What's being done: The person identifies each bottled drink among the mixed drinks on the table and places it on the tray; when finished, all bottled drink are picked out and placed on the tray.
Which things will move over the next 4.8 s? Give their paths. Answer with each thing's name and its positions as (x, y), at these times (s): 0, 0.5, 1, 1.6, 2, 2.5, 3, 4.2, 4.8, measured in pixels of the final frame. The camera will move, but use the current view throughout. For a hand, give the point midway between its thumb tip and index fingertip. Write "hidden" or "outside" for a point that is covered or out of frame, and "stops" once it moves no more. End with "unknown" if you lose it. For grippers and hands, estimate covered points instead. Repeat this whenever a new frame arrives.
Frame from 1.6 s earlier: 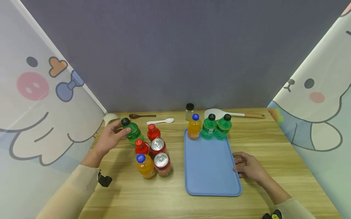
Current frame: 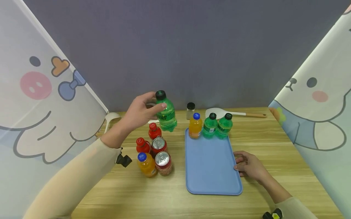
green soda bottle: (166, 112) (195, 115) (215, 130) (227, 137) (229, 140) stops
left hand: (164, 102) (198, 107) (221, 120) (233, 130) (235, 134) (235, 136) (236, 137) (217, 134) (175, 120)

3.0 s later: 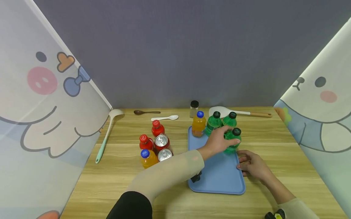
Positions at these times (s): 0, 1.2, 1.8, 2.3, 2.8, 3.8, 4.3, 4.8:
left hand: (240, 136) (221, 133) (179, 118) (151, 126) (144, 136) (144, 143) stops

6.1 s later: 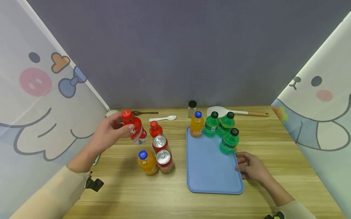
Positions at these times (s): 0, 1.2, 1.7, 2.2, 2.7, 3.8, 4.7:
red drink bottle: (134, 127) (192, 114) (205, 126) (212, 136) (213, 141) stops
left hand: (129, 123) (193, 109) (208, 122) (216, 133) (217, 138) (216, 136) (177, 117)

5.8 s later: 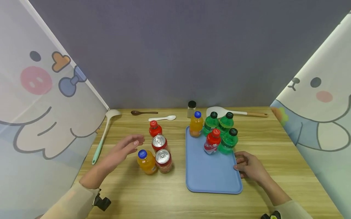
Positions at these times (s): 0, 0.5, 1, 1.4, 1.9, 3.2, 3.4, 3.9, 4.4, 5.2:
orange drink bottle: (147, 162) (147, 162) (146, 160) (146, 160) (146, 160) (149, 134) (159, 132) (183, 131) (192, 136) (197, 141)
left hand: (138, 142) (142, 156) (144, 161) (144, 161) (144, 161) (145, 132) (157, 129) (186, 129) (196, 133) (201, 138)

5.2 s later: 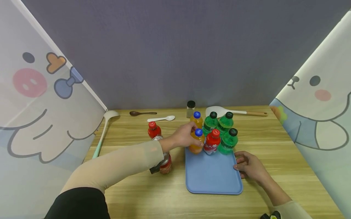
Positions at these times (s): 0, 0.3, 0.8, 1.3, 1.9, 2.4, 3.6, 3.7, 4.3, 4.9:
red drink bottle: (155, 130) (155, 130) (155, 130) (155, 130) (155, 130) (155, 130) (151, 134) (151, 134) (144, 129) (152, 130)
left hand: (200, 139) (200, 139) (194, 134) (171, 116) (153, 123) (152, 130) (150, 132) (149, 132) (141, 123) (148, 121)

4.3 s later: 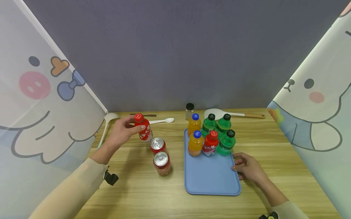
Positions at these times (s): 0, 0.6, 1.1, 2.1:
red drink bottle: (143, 128) (151, 126) (173, 137) (207, 166)
left hand: (140, 124) (148, 121) (174, 134) (213, 167)

